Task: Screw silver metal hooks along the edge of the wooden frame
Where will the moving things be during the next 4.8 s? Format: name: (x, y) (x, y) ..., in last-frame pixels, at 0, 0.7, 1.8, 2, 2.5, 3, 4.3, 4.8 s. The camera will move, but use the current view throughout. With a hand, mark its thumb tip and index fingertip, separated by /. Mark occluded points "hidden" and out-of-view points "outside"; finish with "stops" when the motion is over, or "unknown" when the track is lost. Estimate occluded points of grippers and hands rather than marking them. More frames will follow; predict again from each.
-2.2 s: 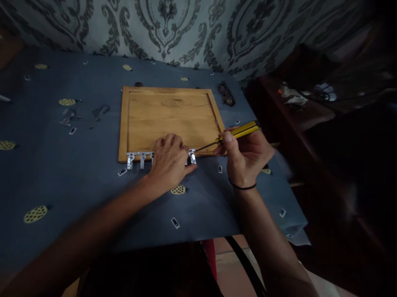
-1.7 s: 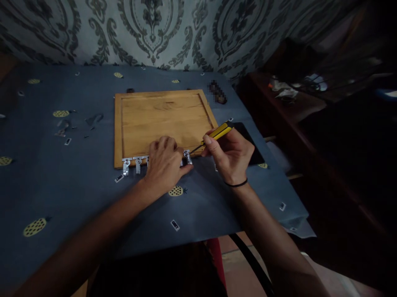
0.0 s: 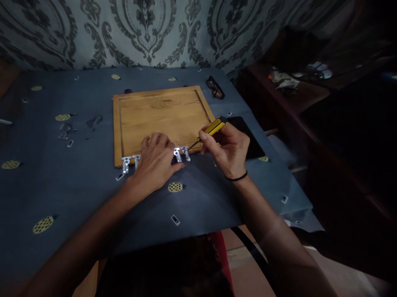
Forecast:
left hand: (180, 161)/(173, 153) (156, 132)/(160, 130) (188, 160)/(180, 150) (187, 160)/(180, 149) (189, 161)/(181, 153) stops
right hand: (193, 132)/(204, 140) (195, 131)/(204, 138) (194, 132)/(205, 141) (195, 132)/(203, 138) (205, 127)/(207, 132) (197, 131)/(201, 135) (197, 132)/(200, 135) (194, 137)/(196, 136)

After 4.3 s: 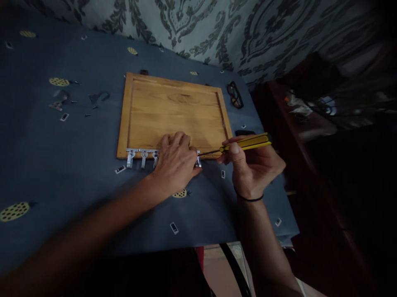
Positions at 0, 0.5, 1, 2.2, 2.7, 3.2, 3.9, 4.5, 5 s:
yellow and black screwdriver: (236, 145) (235, 146) (234, 147) (239, 148) (239, 148) (238, 148) (235, 147) (231, 146) (249, 146)
right hand: (231, 142)/(227, 145) (225, 147)/(223, 144) (213, 145)/(223, 152) (237, 143)/(231, 145) (236, 144)/(229, 146) (225, 143)/(231, 151) (223, 147)/(225, 147) (211, 146)/(219, 145) (246, 140)/(240, 142)

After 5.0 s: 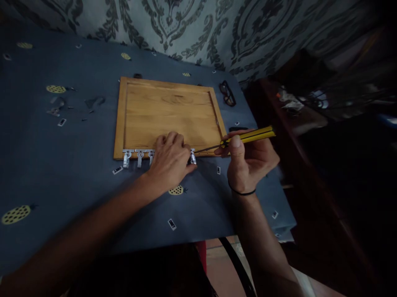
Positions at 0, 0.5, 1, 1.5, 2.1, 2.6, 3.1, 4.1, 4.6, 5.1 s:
yellow and black screwdriver: (236, 140) (229, 140) (225, 140) (223, 141) (224, 144) (222, 143) (238, 141) (227, 143) (224, 143) (252, 154)
right hand: (233, 135)/(229, 137) (223, 137)/(220, 137) (215, 138)/(217, 138) (211, 137)/(214, 143) (220, 147)/(213, 135) (204, 140)/(209, 143) (239, 136)/(231, 137) (216, 145)/(213, 144) (209, 142)/(210, 144) (236, 151)/(232, 153)

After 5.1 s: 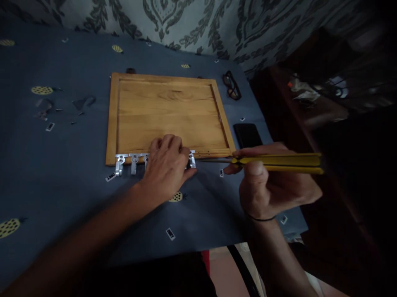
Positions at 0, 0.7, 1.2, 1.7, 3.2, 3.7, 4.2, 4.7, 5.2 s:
yellow and black screwdriver: (259, 163) (258, 167) (256, 166) (254, 164) (231, 140) (225, 141) (223, 141) (226, 145) (234, 143)
right hand: (240, 159)/(236, 159) (236, 165)/(235, 162) (234, 164)/(235, 162) (236, 160)/(234, 163) (223, 138)/(215, 140) (203, 141)/(212, 144) (204, 145)/(208, 144) (210, 145)/(213, 137) (228, 137)/(225, 137)

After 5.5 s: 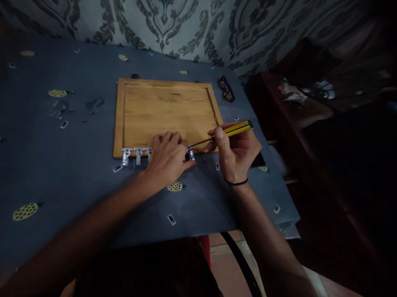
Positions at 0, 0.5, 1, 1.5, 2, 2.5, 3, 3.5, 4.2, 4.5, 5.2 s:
yellow and black screwdriver: (221, 134) (215, 135) (215, 133) (233, 132) (221, 135) (219, 135) (218, 136) (217, 136) (222, 136) stops
right hand: (215, 130)/(215, 131) (199, 140)/(202, 136) (197, 131)/(210, 137) (229, 124)/(228, 133) (214, 130)/(215, 134) (209, 134)/(209, 130) (201, 134)/(206, 137) (198, 133)/(205, 137) (213, 130)/(212, 134) stops

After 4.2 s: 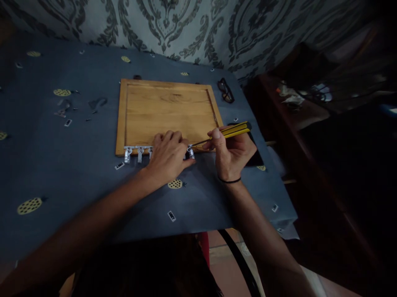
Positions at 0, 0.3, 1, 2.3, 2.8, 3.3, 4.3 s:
yellow and black screwdriver: (221, 134) (220, 134) (221, 134) (215, 133) (236, 130) (218, 133) (219, 133)
right hand: (213, 128)/(212, 133) (210, 129)/(211, 134) (212, 131)/(212, 135) (199, 133)/(208, 140) (225, 125)/(224, 134) (209, 128)/(212, 137) (208, 128)/(212, 136)

